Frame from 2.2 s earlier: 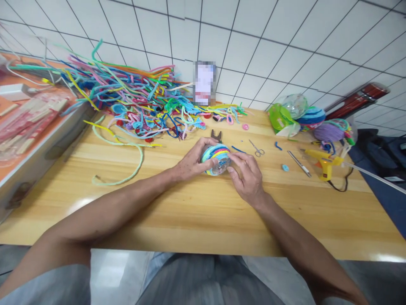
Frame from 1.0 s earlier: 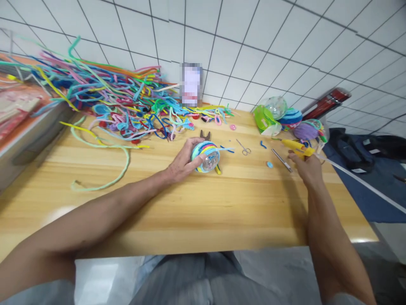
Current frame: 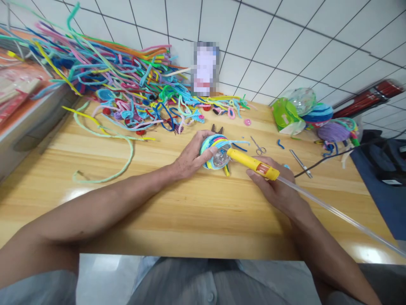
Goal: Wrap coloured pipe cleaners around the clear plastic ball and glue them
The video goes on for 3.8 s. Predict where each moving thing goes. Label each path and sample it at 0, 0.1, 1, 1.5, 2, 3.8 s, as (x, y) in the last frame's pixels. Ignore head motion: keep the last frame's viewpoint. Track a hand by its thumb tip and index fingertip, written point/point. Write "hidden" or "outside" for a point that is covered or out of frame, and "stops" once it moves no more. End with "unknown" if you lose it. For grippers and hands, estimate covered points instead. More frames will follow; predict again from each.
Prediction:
yellow hot glue gun: (254, 164) (254, 163) (256, 163) (256, 163) (256, 164) (328, 157)
right hand: (250, 169)/(247, 162) (250, 169)/(247, 162) (250, 170)/(248, 166) (250, 169)/(248, 164) (248, 169)/(248, 165) (316, 174)/(323, 175)

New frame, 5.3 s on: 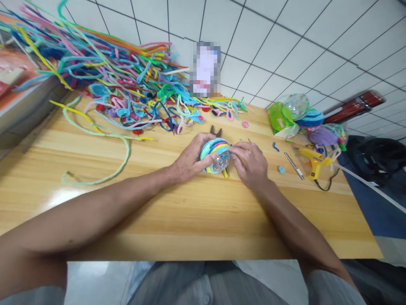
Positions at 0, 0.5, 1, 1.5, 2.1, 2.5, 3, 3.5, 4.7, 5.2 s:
right hand: (232, 155)/(225, 148) (236, 155)/(226, 151) (236, 155)/(225, 151) (236, 157)/(224, 154) (228, 163)/(224, 155) (225, 165)/(223, 156) (223, 167)/(221, 154) (224, 165)/(223, 153) (233, 160)/(224, 158) (231, 160)/(223, 159)

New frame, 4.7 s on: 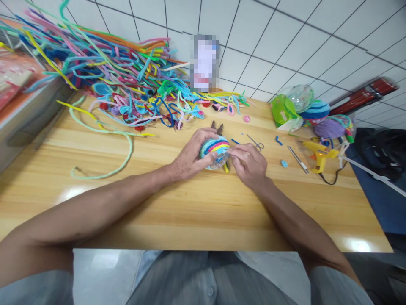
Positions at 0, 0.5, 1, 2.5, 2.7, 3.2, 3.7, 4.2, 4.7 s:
right hand: (233, 154)/(224, 151) (232, 153)/(224, 152) (218, 163)/(223, 146) (236, 151)/(227, 150) (237, 151)/(226, 149) (233, 154)/(224, 151) (227, 158)/(222, 149) (215, 168)/(222, 147) (216, 164)/(222, 146)

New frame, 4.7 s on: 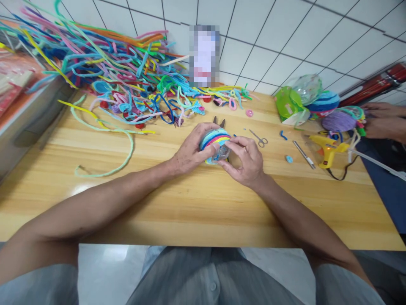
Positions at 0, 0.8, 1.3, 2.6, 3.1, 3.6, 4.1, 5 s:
right hand: (218, 161)/(223, 142) (219, 162)/(222, 143) (225, 158)/(225, 142) (219, 160)/(223, 140) (218, 160)/(223, 140) (221, 161)/(229, 136) (277, 155)/(280, 147) unknown

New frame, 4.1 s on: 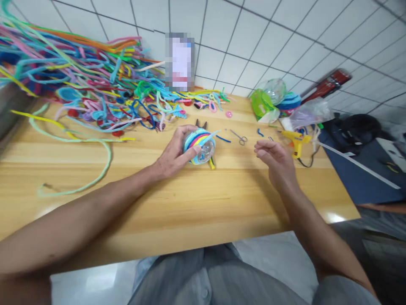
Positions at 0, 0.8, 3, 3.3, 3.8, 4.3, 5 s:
yellow hot glue gun: (297, 141) hidden hidden (235, 148) stops

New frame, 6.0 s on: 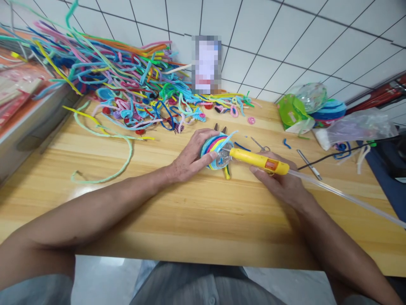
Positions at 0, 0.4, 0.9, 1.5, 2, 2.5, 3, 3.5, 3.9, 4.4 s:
right hand: (252, 167)/(250, 163) (252, 166)/(250, 163) (253, 166)/(251, 164) (252, 168)/(251, 167) (251, 167)/(251, 167) (252, 169)/(254, 170) stops

